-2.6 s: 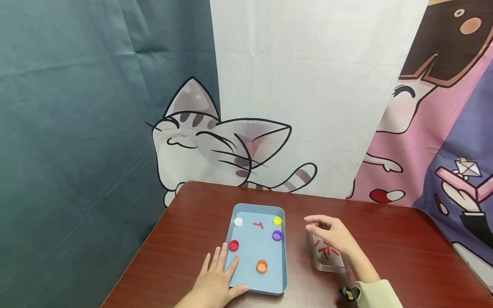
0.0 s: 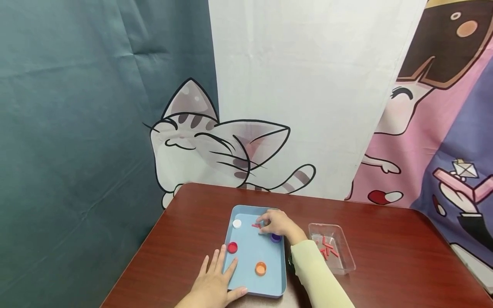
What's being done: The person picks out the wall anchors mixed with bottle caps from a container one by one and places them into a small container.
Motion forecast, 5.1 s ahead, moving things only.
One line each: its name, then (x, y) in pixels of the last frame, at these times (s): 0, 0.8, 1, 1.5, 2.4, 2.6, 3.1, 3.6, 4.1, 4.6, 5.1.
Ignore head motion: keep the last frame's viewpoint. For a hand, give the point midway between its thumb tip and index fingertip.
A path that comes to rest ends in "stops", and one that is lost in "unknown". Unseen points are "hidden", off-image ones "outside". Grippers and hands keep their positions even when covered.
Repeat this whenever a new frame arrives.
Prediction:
red wall anchor: (260, 227) (260, 226) (260, 225) (260, 222) (262, 220) (263, 222) (266, 227) (278, 229) (293, 229) (307, 231) (321, 234)
right hand: (257, 230) (258, 230) (259, 230) (259, 225) (261, 224) (262, 225) (265, 231) (277, 233) (293, 232) (307, 234) (321, 237)

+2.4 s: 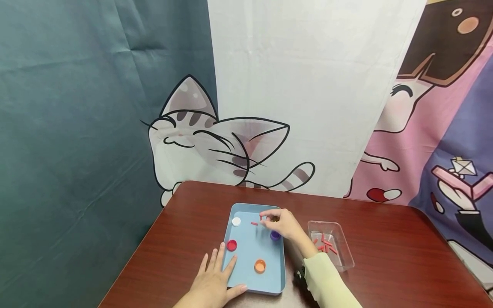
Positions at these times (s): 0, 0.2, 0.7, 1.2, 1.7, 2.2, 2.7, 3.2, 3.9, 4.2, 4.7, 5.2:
red wall anchor: (261, 218) (262, 221) (265, 225) (278, 227) (293, 227) (306, 229) (320, 231) (331, 233) hidden hidden hidden hidden
right hand: (260, 222) (261, 223) (264, 229) (277, 232) (293, 230) (307, 232) (321, 235) (333, 236) (340, 230) (341, 226) (328, 220) (308, 217)

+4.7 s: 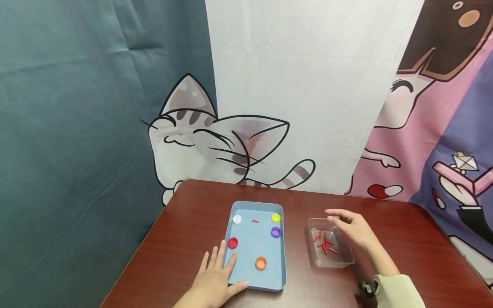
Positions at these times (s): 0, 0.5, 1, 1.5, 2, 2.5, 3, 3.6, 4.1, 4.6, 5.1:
right hand: (328, 218) (308, 215) (292, 212) (276, 211) (264, 214) (258, 219) (254, 219) (252, 223) stops

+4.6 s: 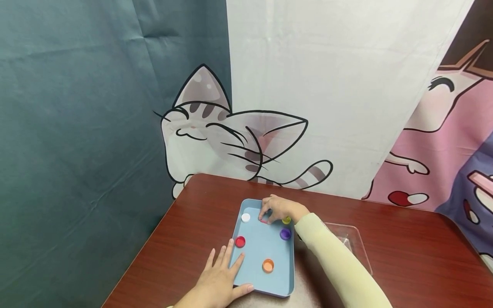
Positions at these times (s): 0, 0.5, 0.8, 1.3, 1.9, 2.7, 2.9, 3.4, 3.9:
red wall anchor: (264, 222) (263, 222) (263, 222) (264, 218) (267, 214) (294, 223) (303, 224) (327, 228) (347, 234)
right hand: (263, 224) (262, 225) (262, 225) (265, 222) (268, 217) (295, 226) (304, 228) (329, 232) (346, 238)

